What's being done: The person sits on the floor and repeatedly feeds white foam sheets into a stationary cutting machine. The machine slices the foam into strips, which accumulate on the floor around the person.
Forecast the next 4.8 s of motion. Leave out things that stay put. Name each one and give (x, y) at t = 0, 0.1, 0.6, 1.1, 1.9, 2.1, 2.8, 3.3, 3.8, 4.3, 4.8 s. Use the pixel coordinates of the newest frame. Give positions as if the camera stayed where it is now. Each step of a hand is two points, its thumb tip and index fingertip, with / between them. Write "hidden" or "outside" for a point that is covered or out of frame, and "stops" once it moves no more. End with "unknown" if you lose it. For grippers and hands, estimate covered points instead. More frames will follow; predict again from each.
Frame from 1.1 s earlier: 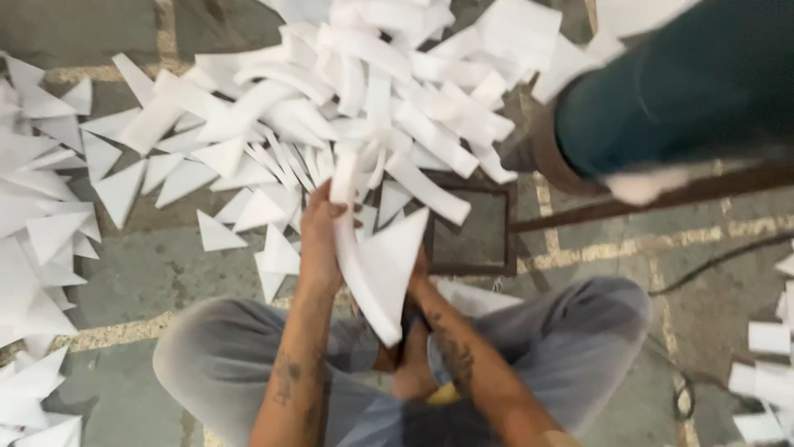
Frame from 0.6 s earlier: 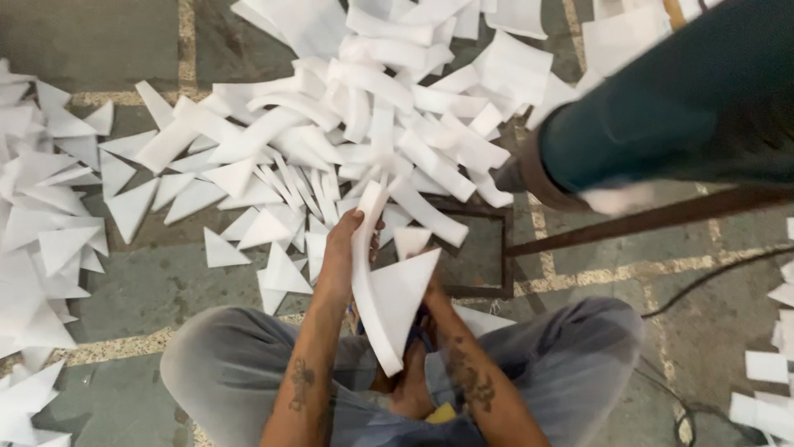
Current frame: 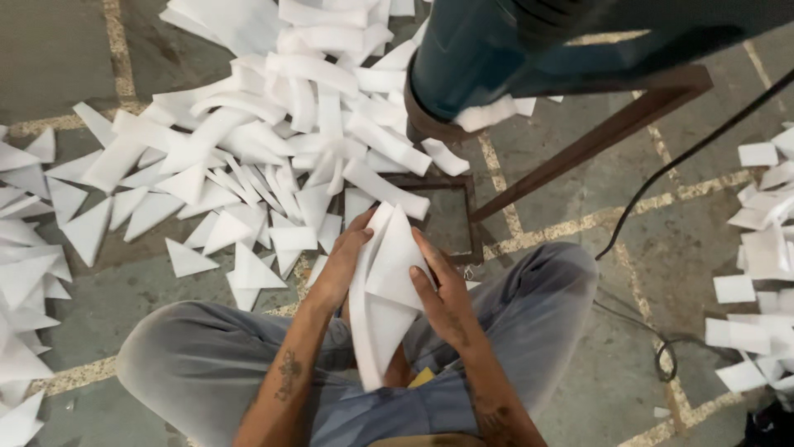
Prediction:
white foam strip with triangular side: (370, 310) (372, 312) (382, 318) (395, 301) (402, 240) (402, 245) (421, 235) (404, 230) (445, 263) (443, 271) (422, 282)
white foam triangle: (397, 264) (399, 267) (404, 272) (416, 259) (418, 206) (420, 217) hidden hidden hidden hidden hidden
left hand: (365, 230)/(378, 212) (369, 232)/(383, 211) (380, 237)/(390, 214) (357, 212)/(395, 198) (344, 134)/(404, 132) (378, 188)/(391, 155) (394, 256)/(369, 220) (399, 251)/(399, 244) (416, 276)/(418, 262) (413, 271)/(414, 230) (413, 277)/(420, 235)
right hand: (413, 267)/(417, 228) (413, 269)/(417, 231) (418, 276)/(420, 238) (419, 257)/(424, 219) (434, 190)/(433, 176) (423, 224)/(432, 196) (440, 247)/(444, 222) (413, 276)/(402, 271) (446, 261)/(491, 223) (479, 245)/(500, 207) (459, 254)/(452, 220)

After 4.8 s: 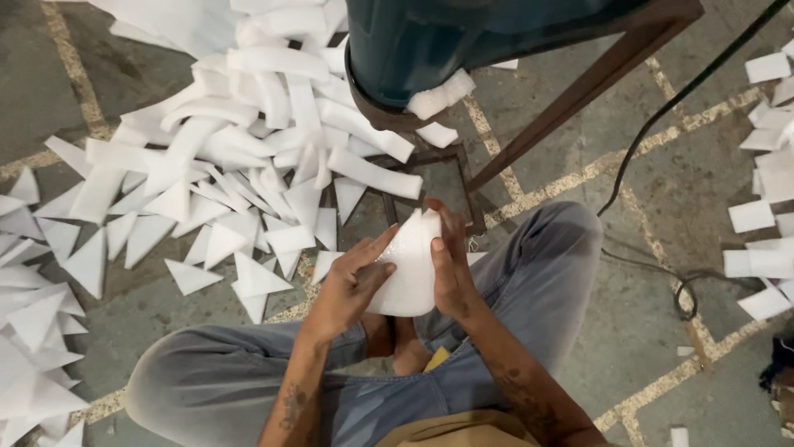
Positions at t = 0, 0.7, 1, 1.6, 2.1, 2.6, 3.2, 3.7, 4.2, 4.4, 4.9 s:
white foam strip with triangular side: (407, 271) (406, 270) (403, 271) (396, 250) (380, 201) (407, 241) (384, 234) (395, 243) (409, 268) (409, 269) (401, 275)
left hand: (397, 267)/(398, 224) (394, 275)/(398, 230) (392, 275)/(396, 232) (380, 247)/(378, 209) (364, 182)/(358, 145) (396, 256)/(402, 213) (372, 240)/(366, 213) (357, 229)/(378, 226) (388, 265)/(395, 227) (394, 266)/(397, 225) (390, 265)/(400, 233)
right hand: (439, 238)/(431, 202) (438, 224)/(431, 188) (431, 225)/(429, 190) (423, 186)/(389, 179) (402, 136)/(376, 124) (434, 213)/(433, 176) (402, 256)/(414, 218) (418, 270)/(421, 228) (452, 232)/(448, 196) (446, 232)/(439, 202) (431, 245)/(427, 211)

